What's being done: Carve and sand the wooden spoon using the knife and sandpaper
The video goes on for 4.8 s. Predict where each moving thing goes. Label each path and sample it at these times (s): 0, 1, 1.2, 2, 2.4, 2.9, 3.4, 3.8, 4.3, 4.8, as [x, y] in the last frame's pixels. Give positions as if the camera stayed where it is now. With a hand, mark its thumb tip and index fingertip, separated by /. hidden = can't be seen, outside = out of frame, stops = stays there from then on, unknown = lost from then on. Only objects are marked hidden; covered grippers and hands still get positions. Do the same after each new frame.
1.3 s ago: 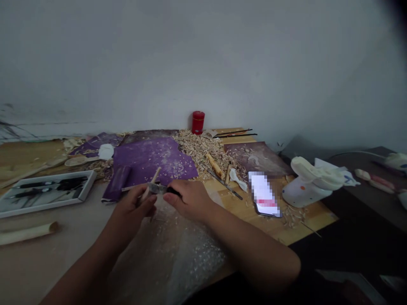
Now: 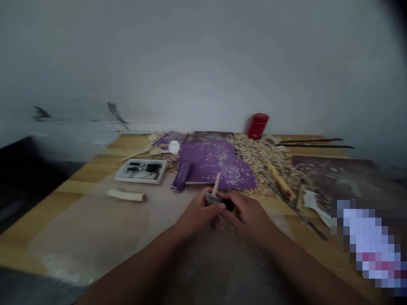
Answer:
pale tapered wooden spoon blank: [215, 189] [210, 193] [210, 192] [214, 192] [211, 196] [212, 195] [212, 198] [215, 196] [218, 201] [212, 188]
black-handled carving knife: [222, 202] [232, 189] [229, 190] [221, 199] [234, 186] [223, 196] [229, 189] [239, 184] [250, 173] [228, 194]
left hand: [224, 205]/[221, 199] [215, 204]/[215, 207] [217, 205]/[214, 207] [219, 212]/[215, 209] [216, 215]/[213, 212] [216, 224]/[213, 217] [217, 225]/[213, 218] [216, 223]/[213, 217] [218, 229]/[214, 222] [221, 208]/[216, 203]
right hand: [222, 212]/[219, 196] [229, 194]/[233, 188] [228, 196]/[230, 190] [220, 204]/[224, 204] [231, 192]/[235, 190] [222, 199]/[227, 201] [225, 197]/[228, 198] [239, 188]/[239, 190] [247, 178]/[248, 182] [226, 200]/[228, 199]

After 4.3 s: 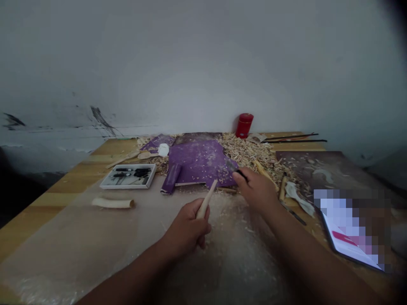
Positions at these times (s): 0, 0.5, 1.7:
pale tapered wooden spoon blank: [207, 200] [202, 188] [206, 192]
black-handled carving knife: [237, 170] [216, 192] [210, 201]
left hand: [208, 226]/[204, 220] [210, 206]/[206, 202] [205, 218]/[205, 200]
right hand: [234, 176]/[236, 179] [215, 198]/[217, 197] [208, 208]/[213, 207]

